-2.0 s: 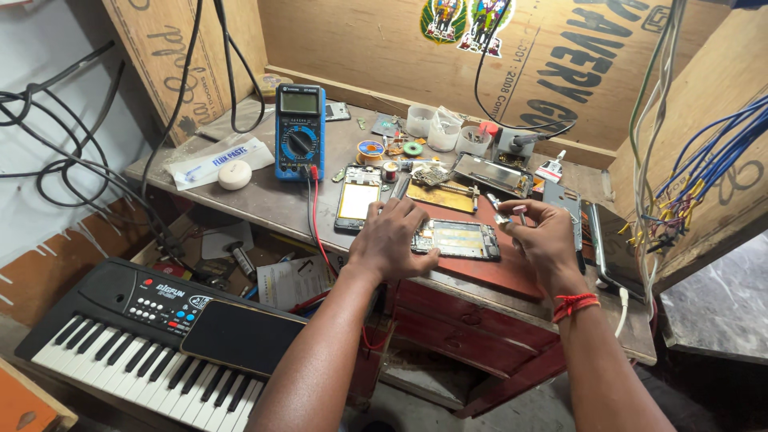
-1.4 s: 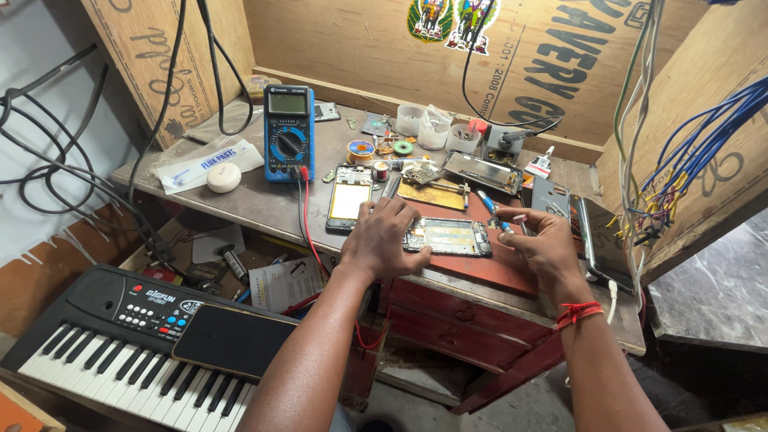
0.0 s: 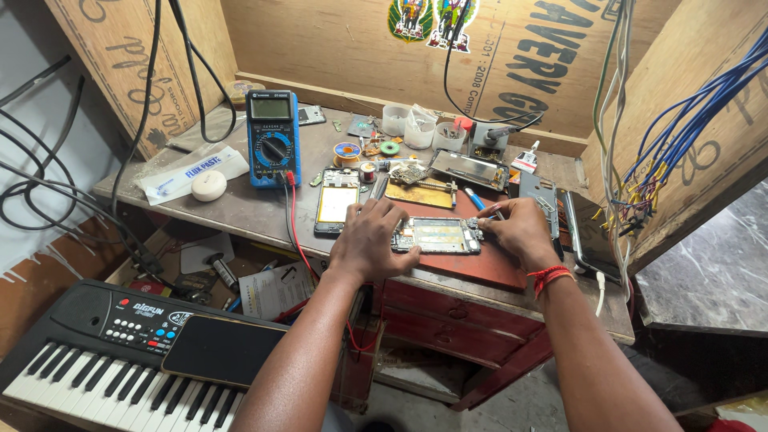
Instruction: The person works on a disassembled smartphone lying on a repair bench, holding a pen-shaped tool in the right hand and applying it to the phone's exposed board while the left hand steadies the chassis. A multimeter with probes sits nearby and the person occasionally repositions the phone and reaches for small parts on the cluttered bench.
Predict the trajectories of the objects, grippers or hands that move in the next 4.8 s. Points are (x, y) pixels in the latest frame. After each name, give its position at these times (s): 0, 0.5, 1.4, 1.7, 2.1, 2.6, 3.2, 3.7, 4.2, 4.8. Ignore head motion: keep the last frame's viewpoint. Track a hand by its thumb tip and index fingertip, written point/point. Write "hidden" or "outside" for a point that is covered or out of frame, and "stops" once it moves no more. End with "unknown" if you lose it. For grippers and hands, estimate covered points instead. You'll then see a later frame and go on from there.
silver precision screwdriver: (492, 216) (491, 216) (492, 216) (479, 205) (459, 211) (505, 203) (504, 215) (498, 216) (494, 216) (489, 211)
right hand: (481, 224)/(480, 217) (480, 221)/(480, 217) (480, 221)/(483, 216) (463, 212)/(468, 206) (442, 217)/(455, 215) (494, 204)/(509, 181) (494, 218)/(525, 190) (490, 218)/(519, 190) (477, 222)/(508, 191) (481, 221)/(502, 185)

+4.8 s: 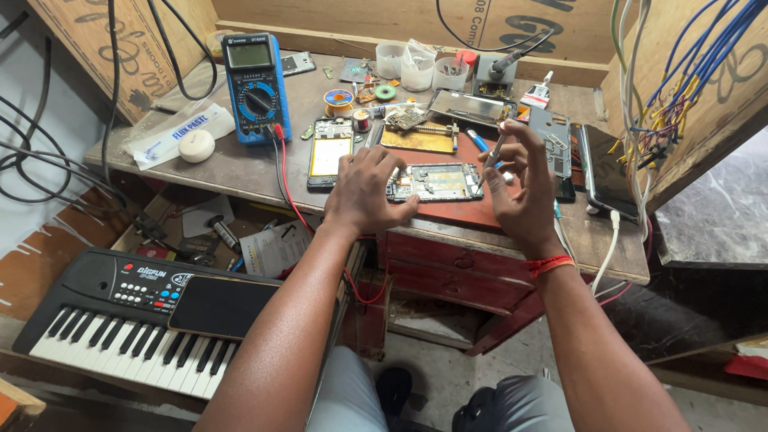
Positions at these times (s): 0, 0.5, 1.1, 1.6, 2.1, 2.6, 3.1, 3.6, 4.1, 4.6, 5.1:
silver precision screwdriver: (493, 155) (494, 153) (495, 154) (497, 153) (500, 155) (501, 156) (504, 156) (496, 163) (503, 165) (507, 169) (510, 170)
right hand: (485, 167)/(506, 124) (479, 166)/(507, 118) (490, 169)/(511, 122) (483, 167)/(513, 120) (484, 168)/(514, 126) (499, 166)/(525, 119) (496, 163)/(523, 122) (491, 174)/(515, 127) (496, 169)/(522, 128) stops

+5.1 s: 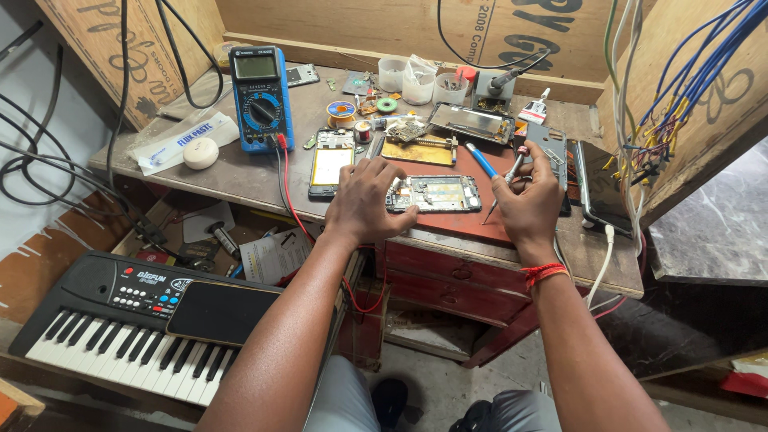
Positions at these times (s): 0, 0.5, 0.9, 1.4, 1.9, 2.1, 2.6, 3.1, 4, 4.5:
silver precision screwdriver: (508, 182) (505, 180) (505, 181) (505, 179) (501, 178) (502, 176) (516, 163) (505, 167) (501, 165) (495, 160)
left hand: (412, 210)/(399, 180) (413, 210)/(399, 180) (412, 210)/(398, 181) (412, 209)/(400, 177) (468, 272)/(470, 225) (468, 276)/(476, 217) (468, 278)/(474, 219) (469, 276)/(472, 221) (470, 277)/(472, 215) (473, 275)/(467, 207)
right hand: (498, 179)/(525, 144) (492, 176)/(522, 140) (493, 180)/(523, 142) (482, 179)/(520, 142) (487, 172)/(517, 141) (484, 173)/(515, 141) (511, 161)/(547, 129) (503, 164)/(534, 131) (496, 167)/(522, 131) (486, 167)/(508, 125)

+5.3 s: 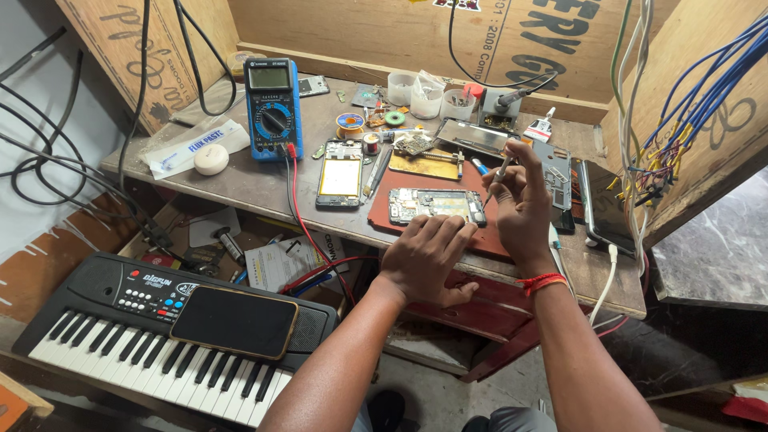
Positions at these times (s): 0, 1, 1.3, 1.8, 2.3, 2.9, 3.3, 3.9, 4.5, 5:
silver precision screwdriver: (498, 176) (499, 177) (502, 177) (504, 176) (506, 177) (510, 176) (518, 180) (507, 183) (517, 185) (523, 180)
left hand: (474, 287)/(468, 224) (474, 287)/(467, 223) (474, 286)/(468, 224) (473, 285)/(467, 224) (473, 285)/(467, 224) (475, 286)/(468, 224) (479, 267)/(468, 221) (472, 273)/(472, 231) stops
right hand: (498, 186)/(509, 143) (483, 186)/(512, 145) (499, 185)/(520, 142) (493, 183)/(520, 142) (503, 186)/(529, 141) (503, 183)/(535, 142) (511, 180)/(548, 144) (496, 189)/(518, 156) (504, 182)/(533, 153) (513, 175)/(553, 148)

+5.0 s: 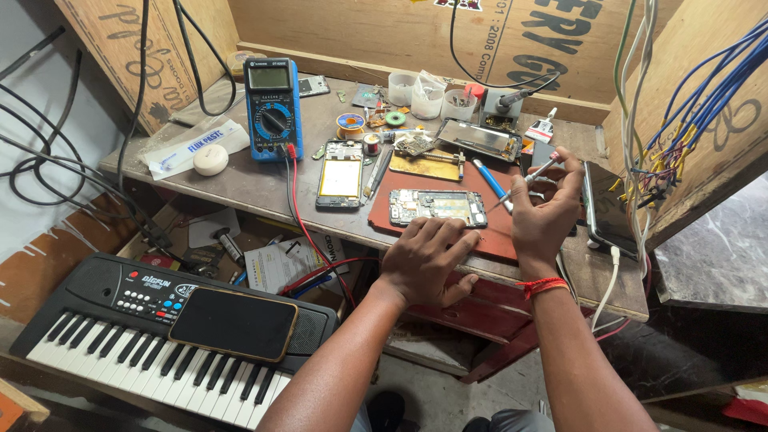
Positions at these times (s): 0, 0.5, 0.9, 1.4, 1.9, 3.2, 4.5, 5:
silver precision screwdriver: (524, 181) (503, 175) (503, 174) (497, 170) (492, 170) (495, 168) (499, 169) (507, 168)
right hand: (515, 176)/(555, 149) (495, 177)/(527, 144) (494, 178)/(528, 145) (485, 178)/(512, 143) (479, 178)/(504, 138) (481, 182)/(510, 138) (486, 180)/(516, 137) (495, 177)/(531, 136)

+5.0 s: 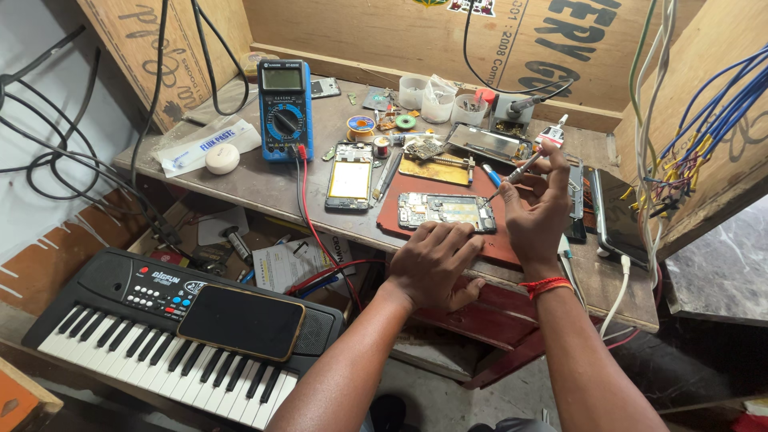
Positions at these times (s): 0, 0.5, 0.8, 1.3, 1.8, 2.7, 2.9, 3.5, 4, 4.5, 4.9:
silver precision screwdriver: (516, 174) (515, 184) (510, 185) (505, 186) (529, 184) (511, 172) (510, 173) (501, 174) stops
right hand: (504, 182)/(540, 143) (504, 192)/(529, 150) (497, 194)/(518, 154) (493, 196)/(511, 156) (521, 180)/(559, 147) (498, 179)/(534, 144) (500, 179)/(534, 143) (491, 184)/(517, 142) (496, 182)/(519, 142) (499, 180)/(521, 141) (495, 184)/(524, 141)

